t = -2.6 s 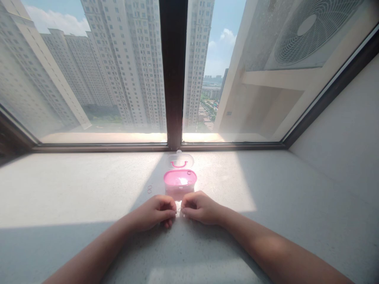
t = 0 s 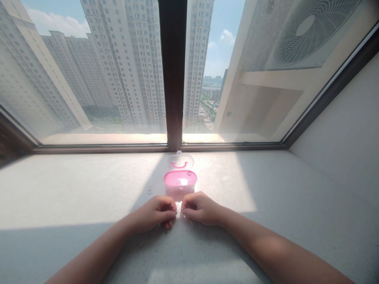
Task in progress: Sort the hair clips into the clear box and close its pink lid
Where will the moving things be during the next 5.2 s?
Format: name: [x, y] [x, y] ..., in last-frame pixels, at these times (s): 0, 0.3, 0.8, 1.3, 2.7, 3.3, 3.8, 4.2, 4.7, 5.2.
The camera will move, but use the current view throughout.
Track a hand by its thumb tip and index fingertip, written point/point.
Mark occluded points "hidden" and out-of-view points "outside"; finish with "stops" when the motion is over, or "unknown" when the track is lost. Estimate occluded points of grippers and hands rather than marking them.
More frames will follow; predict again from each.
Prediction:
small ring-shaped hair tie: [177, 215] [177, 215] [177, 215] [177, 215] [177, 215] [177, 215] [177, 215] [176, 214] [171, 202] [146, 127]
small ring-shaped hair tie: [181, 211] [181, 211] [181, 211] [181, 211] [181, 211] [181, 212] [181, 212] [181, 212] [182, 198] [214, 128]
left hand: [179, 214]/[175, 218] [178, 214]/[175, 218] [178, 214]/[175, 218] [179, 214]/[175, 218] [178, 214]/[175, 218] [178, 215]/[174, 219] [178, 214]/[174, 217] [178, 213]/[174, 216] [172, 206]/[169, 207] [147, 135]/[143, 133]
right hand: [185, 213]/[185, 216] [185, 213]/[184, 216] [185, 213]/[185, 216] [185, 213]/[184, 216] [185, 213]/[185, 216] [186, 213]/[185, 216] [186, 213]/[184, 216] [185, 213]/[183, 216] [183, 203]/[185, 205] [218, 130]/[217, 137]

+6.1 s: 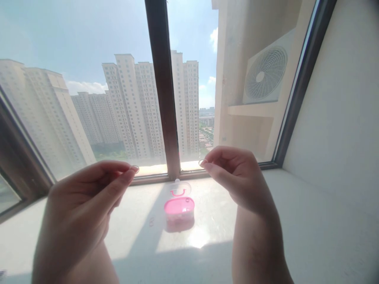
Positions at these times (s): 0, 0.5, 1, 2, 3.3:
small ring-shaped hair tie: hidden hidden [140, 174] [153, 169] [160, 169]
small ring-shaped hair tie: [202, 163] [208, 201] [180, 179] [165, 178] [188, 166]
right hand: [204, 166]/[204, 172] [211, 198]/[207, 206] [186, 185]/[180, 190] [164, 183]/[164, 184] [189, 168]/[189, 172]

